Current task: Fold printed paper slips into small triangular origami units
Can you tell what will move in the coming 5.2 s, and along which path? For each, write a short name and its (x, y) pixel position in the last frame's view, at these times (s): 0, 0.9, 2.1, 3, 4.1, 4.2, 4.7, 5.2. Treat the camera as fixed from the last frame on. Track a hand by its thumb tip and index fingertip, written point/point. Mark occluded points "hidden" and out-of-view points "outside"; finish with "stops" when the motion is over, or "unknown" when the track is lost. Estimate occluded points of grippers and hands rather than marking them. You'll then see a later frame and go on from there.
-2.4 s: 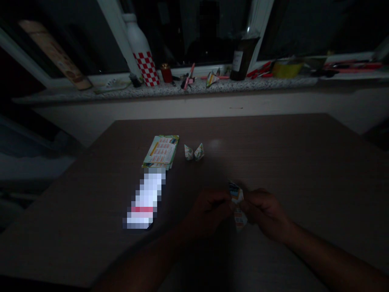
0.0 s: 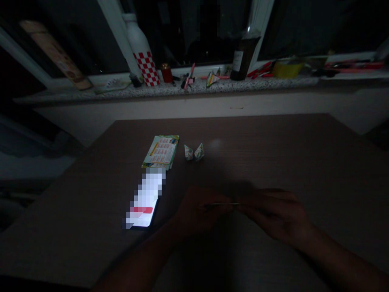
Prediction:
folded printed paper unit: (231, 204) (232, 204) (231, 202) (236, 206) (240, 205) (239, 204) (243, 202) (248, 198)
left hand: (231, 206)/(231, 210) (227, 209)/(231, 206) (217, 204)/(220, 202) (229, 210)/(227, 214) (230, 208)/(230, 210) (230, 207)/(229, 208) (230, 202)/(228, 206) (232, 200)/(230, 205)
right hand: (244, 209)/(236, 207) (240, 210)/(235, 208) (247, 211)/(241, 212) (242, 210)/(237, 209) (242, 208)/(239, 209) (243, 207)/(239, 207) (237, 204)/(234, 201) (237, 199)/(240, 196)

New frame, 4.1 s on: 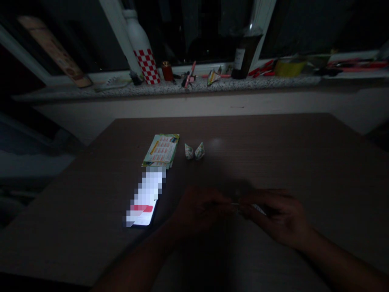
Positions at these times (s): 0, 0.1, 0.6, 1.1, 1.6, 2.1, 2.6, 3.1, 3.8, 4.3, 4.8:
folded printed paper unit: (241, 204) (241, 204) (244, 201) (249, 197) (245, 192) (239, 185) (234, 185) (232, 182) (230, 185) (231, 187) (227, 191)
left hand: (231, 208)/(231, 209) (231, 206)/(230, 207) (231, 201)/(229, 205) (233, 199)/(231, 204) (229, 193)/(225, 197) (225, 191)/(227, 190) (231, 199)/(229, 187) (230, 199)/(230, 195) (228, 199)/(229, 196) (231, 198)/(229, 198) (225, 190)/(221, 189)
right hand: (243, 208)/(240, 208) (244, 207)/(240, 207) (238, 203)/(235, 200) (238, 199)/(242, 196) (238, 196)/(242, 182) unknown

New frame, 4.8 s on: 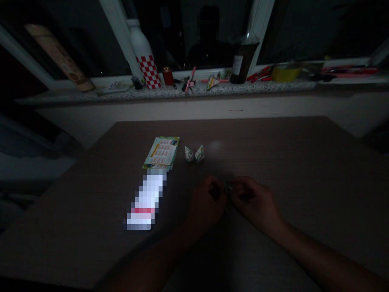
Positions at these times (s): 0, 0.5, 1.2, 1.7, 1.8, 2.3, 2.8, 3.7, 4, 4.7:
folded printed paper unit: (227, 192) (227, 190) (226, 191) (225, 189) (223, 189) (215, 159) (205, 155) (209, 154) stops
green printed paper slip: (162, 152) (162, 152) (162, 152) (162, 152) (162, 152) (162, 152) (162, 152) (163, 148) (165, 150) (232, 168)
left hand: (225, 192)/(221, 190) (225, 192)/(218, 191) (226, 194)/(217, 189) (226, 194)/(219, 188) (225, 193)/(219, 187) (216, 182)/(213, 180) (212, 185)/(210, 179) (166, 163)/(165, 166) (166, 161)/(165, 163) (229, 189)/(222, 193)
right hand: (231, 193)/(230, 185) (231, 192)/(235, 189) (228, 202)/(220, 191) (228, 202)/(218, 196) (227, 201)/(217, 196) (214, 163)/(212, 163) (206, 155)/(204, 153) (224, 176)/(220, 170) (226, 177)/(221, 171) (232, 203)/(232, 167)

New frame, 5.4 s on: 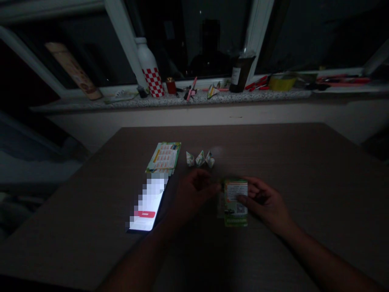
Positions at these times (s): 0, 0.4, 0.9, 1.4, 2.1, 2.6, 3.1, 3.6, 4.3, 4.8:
green printed paper slip: (236, 202) (234, 200) (235, 199) (235, 200) (235, 201) (236, 200) (236, 200) (236, 200) (233, 200) (226, 198)
left hand: (221, 188)/(212, 182) (232, 199)/(226, 191) (230, 197)/(224, 193) (228, 196)/(224, 193) (228, 196)/(224, 193) (227, 196)/(224, 194) (227, 196)/(224, 194) (226, 196)/(223, 193) (225, 194)/(214, 190) (217, 192)/(212, 191)
right hand: (240, 198)/(240, 182) (238, 196)/(240, 180) (240, 194)/(240, 182) (240, 193)/(240, 182) (240, 193)/(240, 183) (240, 193)/(240, 183) (240, 194)/(240, 183) (240, 194)/(240, 182) (239, 194)/(240, 183) (237, 190)/(240, 182)

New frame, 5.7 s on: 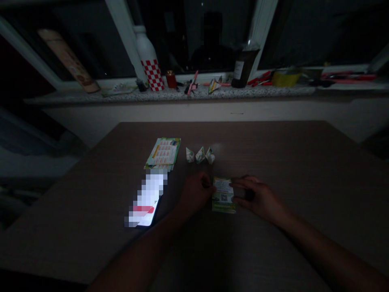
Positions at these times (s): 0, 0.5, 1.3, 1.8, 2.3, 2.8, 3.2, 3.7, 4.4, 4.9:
green printed paper slip: (224, 195) (223, 194) (225, 176) (230, 178) (233, 187) (232, 191) (241, 180) (232, 186) (232, 189) (230, 182)
left hand: (213, 189)/(209, 186) (213, 188)/(209, 186) (215, 176)/(206, 178) (220, 184)/(218, 177) (230, 192)/(228, 193) (224, 192)/(224, 192) (205, 180)/(205, 180) (223, 189)/(223, 191) (224, 192)/(224, 193) (214, 185)/(214, 187)
right hand: (235, 199)/(230, 185) (238, 211)/(232, 178) (240, 184)/(237, 182) (244, 186)/(243, 184) (237, 197)/(236, 195) (239, 197)/(239, 199) (250, 189)/(251, 190) (241, 192)/(240, 189) (243, 189)/(244, 190) (252, 183)/(254, 186)

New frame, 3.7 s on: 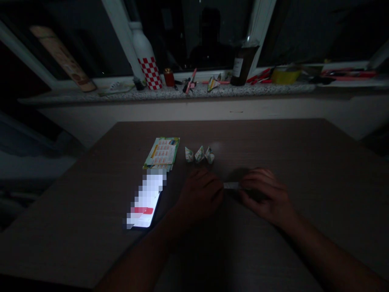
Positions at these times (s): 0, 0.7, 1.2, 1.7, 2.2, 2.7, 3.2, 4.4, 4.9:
left hand: (223, 189)/(222, 191) (223, 192)/(223, 193) (213, 186)/(213, 187) (226, 197)/(228, 193) (227, 194)/(227, 189) (228, 193)/(227, 191) (229, 194)/(228, 195) (225, 192)/(225, 194) (214, 183)/(215, 184)
right hand: (241, 192)/(239, 190) (243, 190)/(244, 190) (252, 183)/(254, 185) (234, 195)/(231, 188) (238, 192)/(233, 188) (236, 196)/(230, 190) (236, 198)/(231, 194) (242, 186)/(242, 187) (242, 182)/(239, 176)

